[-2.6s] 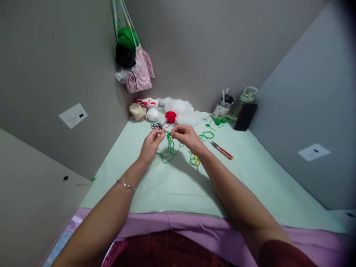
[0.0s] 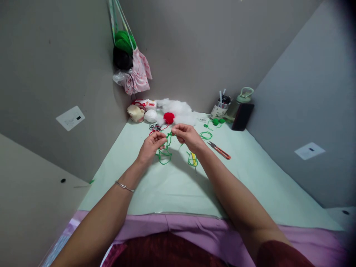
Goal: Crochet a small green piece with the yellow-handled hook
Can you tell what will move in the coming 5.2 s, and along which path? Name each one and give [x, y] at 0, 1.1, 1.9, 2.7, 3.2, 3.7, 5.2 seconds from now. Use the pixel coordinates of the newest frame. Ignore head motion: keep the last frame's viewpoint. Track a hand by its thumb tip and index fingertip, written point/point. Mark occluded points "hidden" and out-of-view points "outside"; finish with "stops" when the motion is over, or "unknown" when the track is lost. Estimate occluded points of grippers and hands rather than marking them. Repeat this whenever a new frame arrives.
left hand: [169, 139]/[165, 137] [168, 138]/[166, 138] [165, 139]/[165, 139] [164, 140]/[164, 141] [162, 138]/[162, 140] [164, 140]/[162, 141] [162, 136]/[159, 134]
right hand: [171, 129]/[173, 132] [168, 138]/[170, 138] [168, 138]/[170, 138] [167, 141]/[168, 141] [170, 132]/[169, 136] [173, 136]/[174, 135] [169, 132]/[171, 130]

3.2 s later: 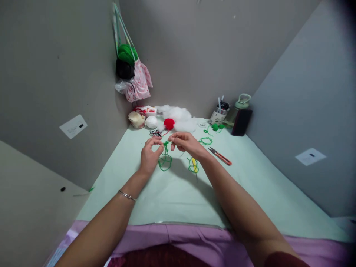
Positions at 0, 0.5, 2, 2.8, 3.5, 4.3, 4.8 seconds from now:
green yarn: [166, 154] [168, 153] [165, 152] [166, 151] [155, 140] [157, 146] [154, 148]
left hand: [163, 145]/[162, 146] [164, 147]/[163, 147] [162, 142]/[159, 140] [166, 143]/[162, 146] [140, 133]/[137, 137] [144, 133]/[143, 139] [124, 133]/[124, 138]
right hand: [170, 139]/[169, 142] [174, 142]/[174, 142] [169, 138]/[171, 137] [174, 136]/[175, 138] [176, 132]/[181, 136] [171, 137]/[176, 140] [177, 132]/[187, 136]

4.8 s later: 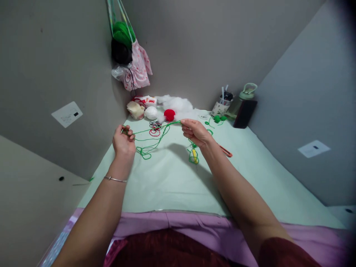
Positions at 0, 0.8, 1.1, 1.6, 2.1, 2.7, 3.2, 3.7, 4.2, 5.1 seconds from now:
green yarn: [154, 139] [165, 140] [166, 141] [170, 137] [168, 141] [167, 141] [166, 141] [166, 133] [163, 140] [169, 139]
left hand: [122, 123]/[122, 128] [170, 136]/[167, 132] [169, 135]/[165, 135] [169, 137]/[165, 132] [169, 136]/[164, 133] [167, 136]/[166, 136] [164, 137]/[162, 138] [159, 131]/[154, 133] [159, 127]/[155, 130] [155, 127]/[158, 127]
right hand: [178, 122]/[188, 126] [172, 127]/[177, 132] [176, 124]/[175, 123] [182, 120]/[180, 118] [170, 137]/[170, 139] [169, 134]/[171, 136] [172, 136]/[172, 137] [180, 123]/[182, 123] [170, 138]/[169, 131] [227, 98]/[222, 89]

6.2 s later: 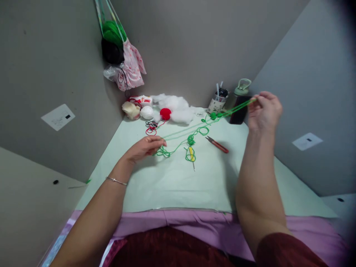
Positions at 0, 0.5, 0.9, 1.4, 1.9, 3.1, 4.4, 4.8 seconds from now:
green yarn: [175, 141] [151, 140] [159, 136] [157, 143] [157, 140] [158, 141] [159, 142] [162, 140]
left hand: [161, 141]/[157, 139] [134, 121]/[136, 123] [147, 124]/[146, 127] [158, 129]/[156, 132] [152, 126]/[150, 127] [158, 130]/[158, 130] [159, 134]/[157, 131] [161, 135]/[158, 132]
right hand: [247, 98]/[248, 94] [164, 142]/[159, 135] [191, 117]/[189, 117] [163, 142]/[158, 137] [164, 130]/[166, 135] [160, 135]/[163, 136] [164, 133]/[166, 134] [166, 131]/[167, 129]

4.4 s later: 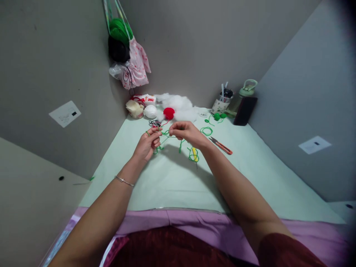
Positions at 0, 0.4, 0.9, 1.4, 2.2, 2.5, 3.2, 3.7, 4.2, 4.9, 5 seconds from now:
green yarn: [164, 141] [166, 139] [174, 139] [179, 134] [180, 139] [179, 139] [178, 141] [175, 144] [178, 143] [177, 142] [175, 140]
left hand: [164, 133]/[162, 130] [166, 134]/[163, 131] [170, 136]/[167, 134] [170, 139]/[171, 136] [172, 141]/[170, 141] [171, 139]/[172, 137] [170, 138]/[168, 141] [170, 140]/[167, 143] [172, 140]/[168, 144] [168, 136]/[170, 136] [164, 134]/[166, 133]
right hand: [169, 133]/[171, 134] [172, 130]/[173, 129] [192, 102]/[182, 120] [208, 96]/[201, 113] [222, 94]/[217, 106] [220, 102]/[217, 100] [206, 116]/[203, 113] [176, 133]/[179, 135] [197, 110]/[195, 108] [178, 130]/[179, 132] [182, 125]/[183, 127]

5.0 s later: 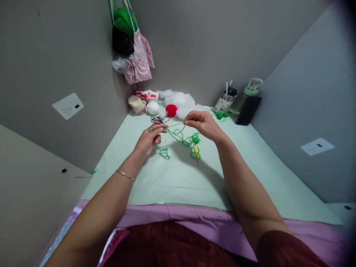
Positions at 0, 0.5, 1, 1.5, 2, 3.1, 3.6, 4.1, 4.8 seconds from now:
green yarn: [178, 136] [185, 138] [183, 139] [169, 137] [190, 139] [186, 134] [180, 134] [176, 130] [177, 133]
yellow-handled crochet hook: [196, 152] [196, 152] [196, 152] [196, 152] [196, 152] [200, 157] [197, 180] [201, 181] [216, 144]
left hand: [167, 130]/[168, 130] [164, 131]/[165, 130] [164, 131]/[166, 131] [165, 131]/[166, 130] [164, 129]/[171, 129] [171, 138]/[174, 133] [192, 151]/[193, 149] [160, 123]/[160, 111] [200, 151]/[196, 151]
right hand: [185, 122]/[186, 124] [287, 102]/[289, 97] [232, 99]/[232, 99] [170, 139]/[171, 138] [241, 99]/[239, 101] [198, 156]/[196, 159] [195, 174]/[192, 176] [198, 174]/[193, 176] [209, 143]/[206, 146]

